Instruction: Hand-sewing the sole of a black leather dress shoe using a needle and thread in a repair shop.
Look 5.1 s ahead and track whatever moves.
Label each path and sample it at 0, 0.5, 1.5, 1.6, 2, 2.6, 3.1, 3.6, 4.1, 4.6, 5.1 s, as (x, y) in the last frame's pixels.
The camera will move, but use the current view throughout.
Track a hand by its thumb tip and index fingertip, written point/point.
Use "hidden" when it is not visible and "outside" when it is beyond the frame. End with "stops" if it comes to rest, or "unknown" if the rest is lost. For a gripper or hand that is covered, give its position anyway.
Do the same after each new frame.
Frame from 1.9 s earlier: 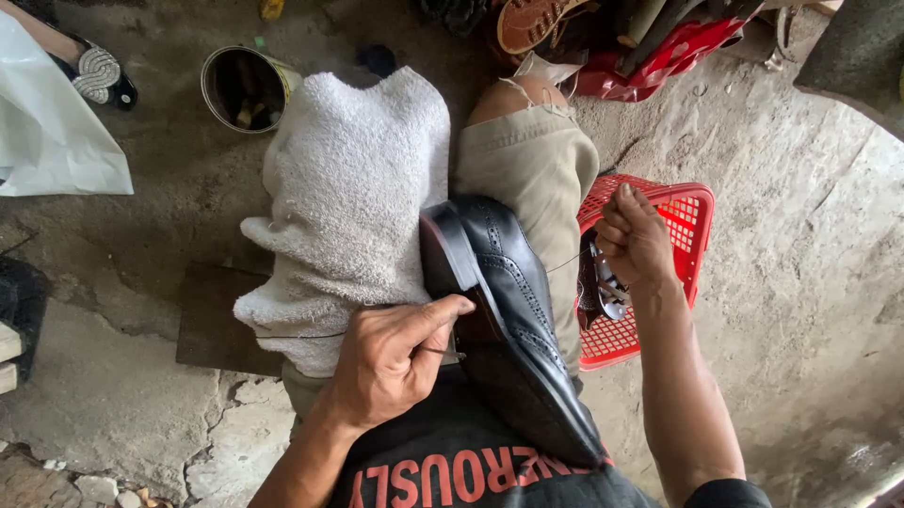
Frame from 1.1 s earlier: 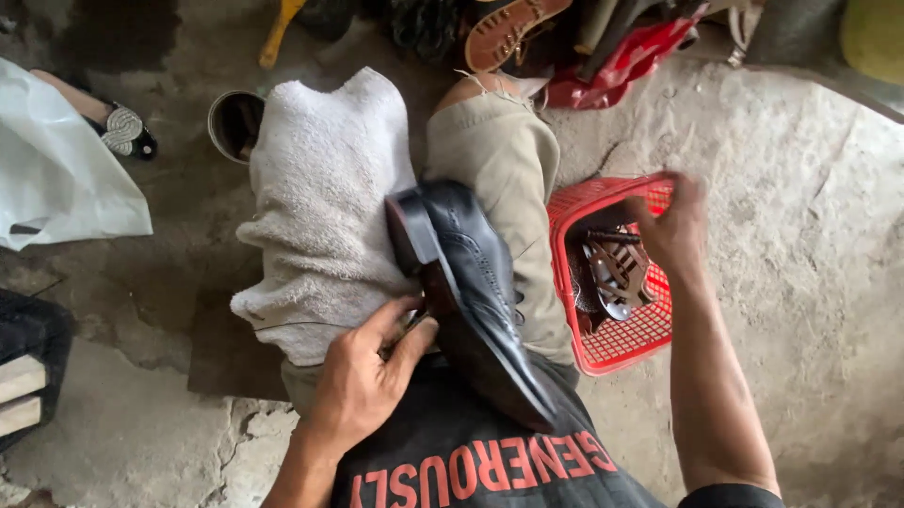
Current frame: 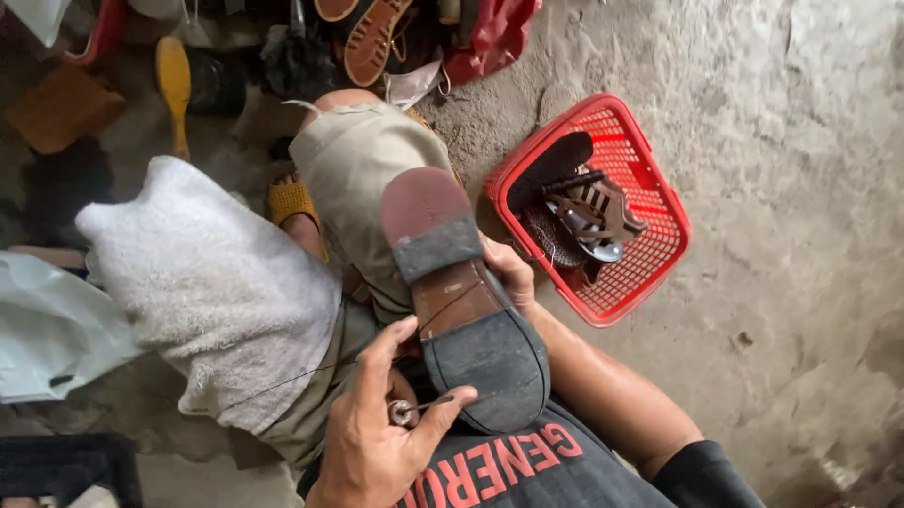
black leather dress shoe: (460, 299) (444, 283) (436, 289) (435, 291) (421, 297) (322, 335) (319, 301) (324, 292) (329, 297) (327, 319) (336, 332)
stitching awl with hooked needle: (415, 409) (319, 358) (443, 306) (441, 308) (417, 319) (291, 352) hidden hidden hidden hidden hidden
left hand: (468, 397)/(409, 324) (339, 349)/(334, 323) (426, 357)/(439, 313) (423, 358)/(439, 315) (396, 370)/(412, 326) (270, 403)/(286, 351) (287, 363)/(301, 312) (301, 352)/(311, 304) (300, 339)/(309, 297) (284, 357)/(284, 323) (289, 374)/(288, 341)
right hand: (478, 251)/(446, 224) (463, 228)/(421, 189) (452, 238)/(422, 211) (452, 239)/(422, 214) (428, 246)/(412, 215) (337, 349)/(309, 316) (322, 325)/(321, 308) (325, 318)/(326, 300) (329, 320)/(333, 303) (427, 216)/(420, 209) (385, 253)/(382, 242)

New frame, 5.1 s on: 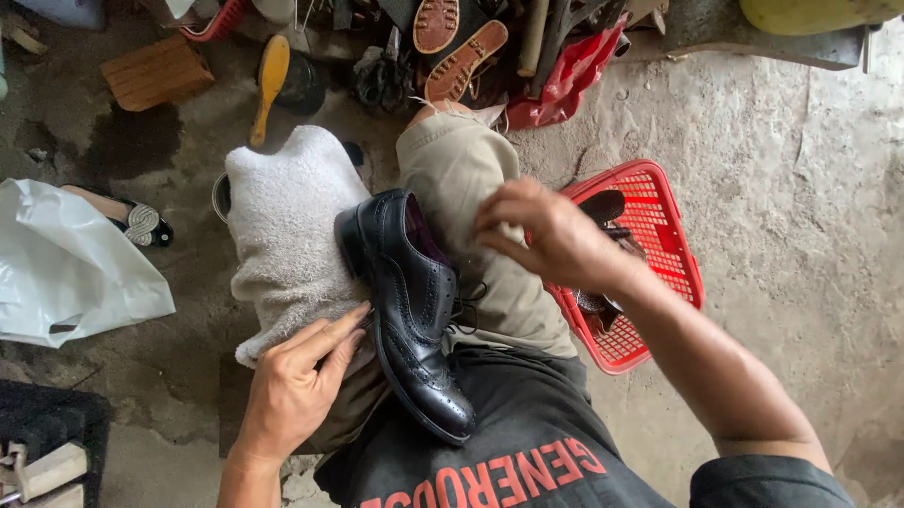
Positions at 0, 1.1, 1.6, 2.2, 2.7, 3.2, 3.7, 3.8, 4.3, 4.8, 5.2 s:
black leather dress shoe: (410, 310) (424, 312) (430, 310) (423, 304) (430, 303) (431, 297) (429, 303) (430, 303) (431, 304) (423, 302) (430, 306)
left hand: (359, 340)/(366, 309) (363, 329)/(385, 301) (366, 321)/(392, 301) (365, 313)/(381, 289) (372, 317)/(399, 297) (380, 313)/(397, 283) (371, 308)/(391, 285) (375, 308)/(393, 287) (371, 316)/(385, 290) (390, 318)/(393, 292) (395, 323)/(360, 326)
right hand: (477, 245)/(474, 235) (424, 266)/(406, 272) (470, 308)/(459, 315) (438, 274)/(428, 279) (478, 294)/(477, 306) (475, 303)/(484, 314) (459, 296)/(437, 286) (459, 294)/(435, 286) (447, 274)/(441, 284) (460, 240)/(411, 208) (470, 237)/(389, 266)

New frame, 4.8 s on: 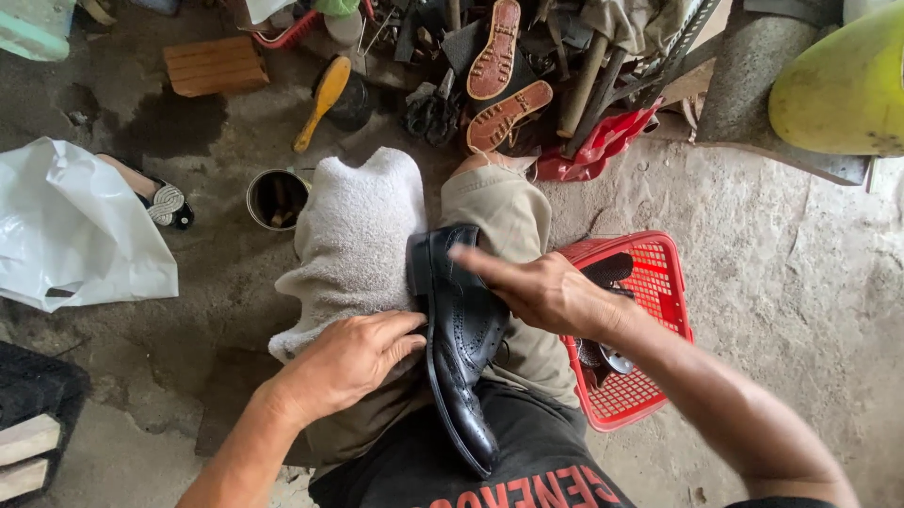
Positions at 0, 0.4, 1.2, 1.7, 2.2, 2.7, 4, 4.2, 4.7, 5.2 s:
black leather dress shoe: (459, 339) (457, 340) (458, 339) (460, 343) (464, 338) (460, 337) (440, 357) (438, 357) (445, 348) (459, 341)
stitching awl with hooked needle: hidden (403, 333) (370, 348) (376, 361) (411, 335) (329, 377) (340, 362) (332, 392) (298, 414) (333, 425)
dark sewing thread: hidden hidden (401, 340) (402, 346) (420, 331) (382, 341) (381, 351) stops
left hand: (424, 348)/(426, 322) (425, 353)/(387, 349) (381, 365)/(372, 334) (375, 367)/(362, 403) (427, 350)/(415, 343) (349, 395)/(313, 413) (370, 369)/(380, 388) (365, 366)/(334, 413) (347, 399)/(341, 399) (383, 423)/(364, 450)
right hand: (501, 285)/(467, 250) (505, 282)/(426, 297) (495, 284)/(424, 292) (498, 287)/(427, 296) (500, 287)/(436, 297) (504, 281)/(443, 257) (404, 355)/(408, 323) (432, 342)/(420, 322) (495, 306)/(476, 257) (602, 250)/(584, 283)

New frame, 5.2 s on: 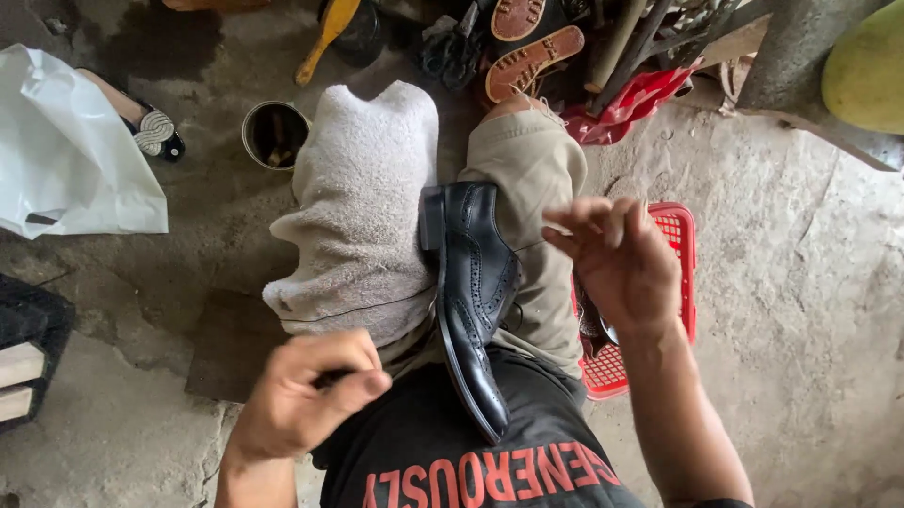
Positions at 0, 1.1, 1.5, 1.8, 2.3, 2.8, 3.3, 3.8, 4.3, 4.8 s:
black leather dress shoe: (472, 299) (482, 342) (549, 400) (549, 389) (599, 386) (566, 361) (559, 375) (558, 368) (549, 357) (549, 361)
stitching awl with hooked needle: (332, 377) (368, 355) (468, 402) (503, 408) (551, 416) (518, 445) (537, 399) (525, 420) (544, 383) (557, 391)
dark sewing thread: (379, 303) (441, 337) (548, 405) (402, 374) (485, 351) (478, 330) (536, 337) (497, 336) (501, 310) (544, 310)
left hand: (386, 379)/(363, 405) (418, 358)/(430, 334) (522, 409)/(554, 340) (527, 365)/(559, 360) (569, 393)/(580, 383) (552, 436)/(550, 432) (563, 369)/(557, 365) (547, 384)/(562, 363) (555, 350)/(553, 333) (549, 339)/(583, 319)
right hand: (638, 211)/(612, 247) (508, 291)/(500, 271) (594, 329)/(572, 330) (589, 322)/(565, 304) (615, 317)/(591, 307) (577, 310)/(553, 307) (573, 317)/(553, 315) (572, 310)/(553, 311) (573, 306)/(546, 295) (564, 303)/(546, 305)

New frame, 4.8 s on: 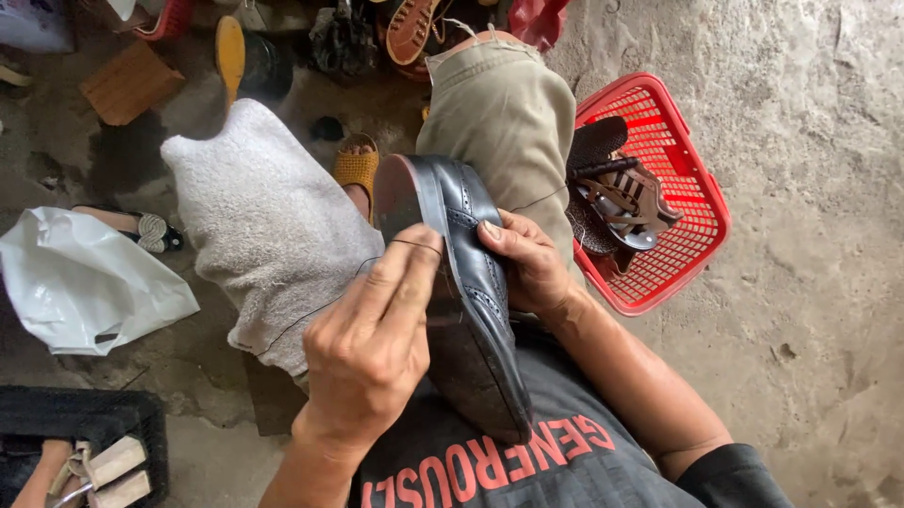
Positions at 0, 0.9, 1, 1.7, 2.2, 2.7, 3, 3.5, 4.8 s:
black leather dress shoe: (460, 294) (422, 282) (405, 281) (355, 258) (357, 240) (357, 240) (357, 240) (357, 240) (375, 239)
stitching awl with hooked needle: (435, 320) hidden hidden hidden (311, 314) (298, 327) (306, 335) (308, 336) hidden
dark sewing thread: (403, 244) (352, 289) (341, 305) (327, 295) (326, 258) (270, 297) (263, 307) (247, 306) (480, 221)
left hand: (410, 272)/(435, 236) (300, 337)/(309, 371) (190, 441)/(189, 449) (150, 389)/(147, 378) (333, 298)/(334, 280) (323, 296)/(332, 279) (327, 299)/(339, 284) (320, 299)/(330, 282) (395, 312)/(347, 244)
right hand: (484, 229)/(474, 239) (447, 218)/(435, 221) (431, 219)/(422, 223) (441, 215)/(433, 213) (472, 227)/(455, 191) (492, 229)/(475, 192) (491, 234)/(532, 247) (644, 54)/(616, 88) (623, 148)/(626, 176)

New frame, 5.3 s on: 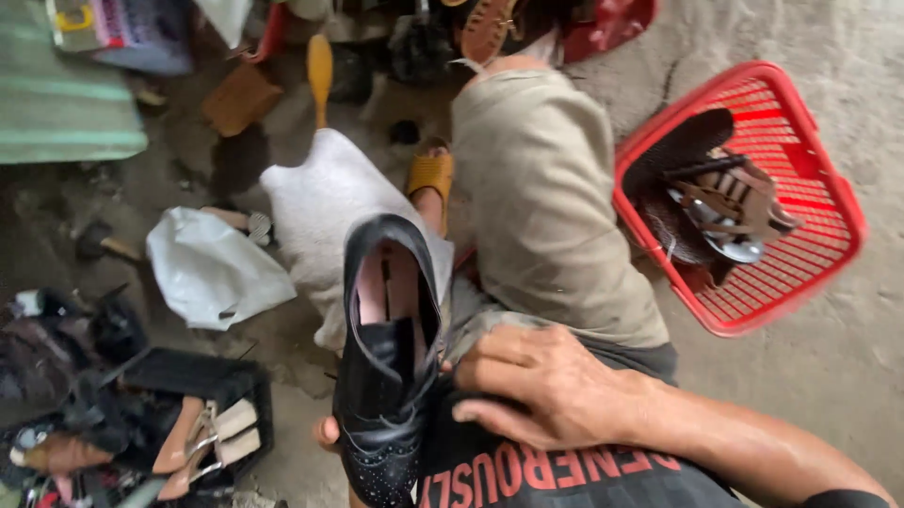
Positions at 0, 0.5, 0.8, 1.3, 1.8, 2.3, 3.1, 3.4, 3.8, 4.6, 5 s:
black leather dress shoe: (388, 360) (385, 360) (416, 337) (387, 303) (376, 312) (386, 323) (427, 312) (542, 280) (567, 273) (600, 242) (584, 249)
stitching awl with hooked needle: hidden (323, 387) hidden hidden hidden hidden hidden hidden (426, 338) (605, 294) (593, 293)
left hand: outside/(540, 339) outside/(410, 429) (366, 393)/(394, 317) (350, 345)/(410, 299) (358, 453)/(398, 414) outside/(410, 476) (425, 389)/(396, 312) (517, 411)/(477, 305) (445, 336)/(445, 309) (557, 317)/(594, 293) (547, 320)/(582, 292)
right hand: (458, 414)/(461, 389) (471, 428)/(446, 399) (465, 341)/(442, 307) (441, 370)/(444, 367) (448, 419)/(422, 396) (448, 425)/(445, 406) (464, 351)/(446, 327) (596, 235)/(572, 227) (618, 241)/(578, 209) (625, 229)/(592, 214) (617, 231)/(585, 219)

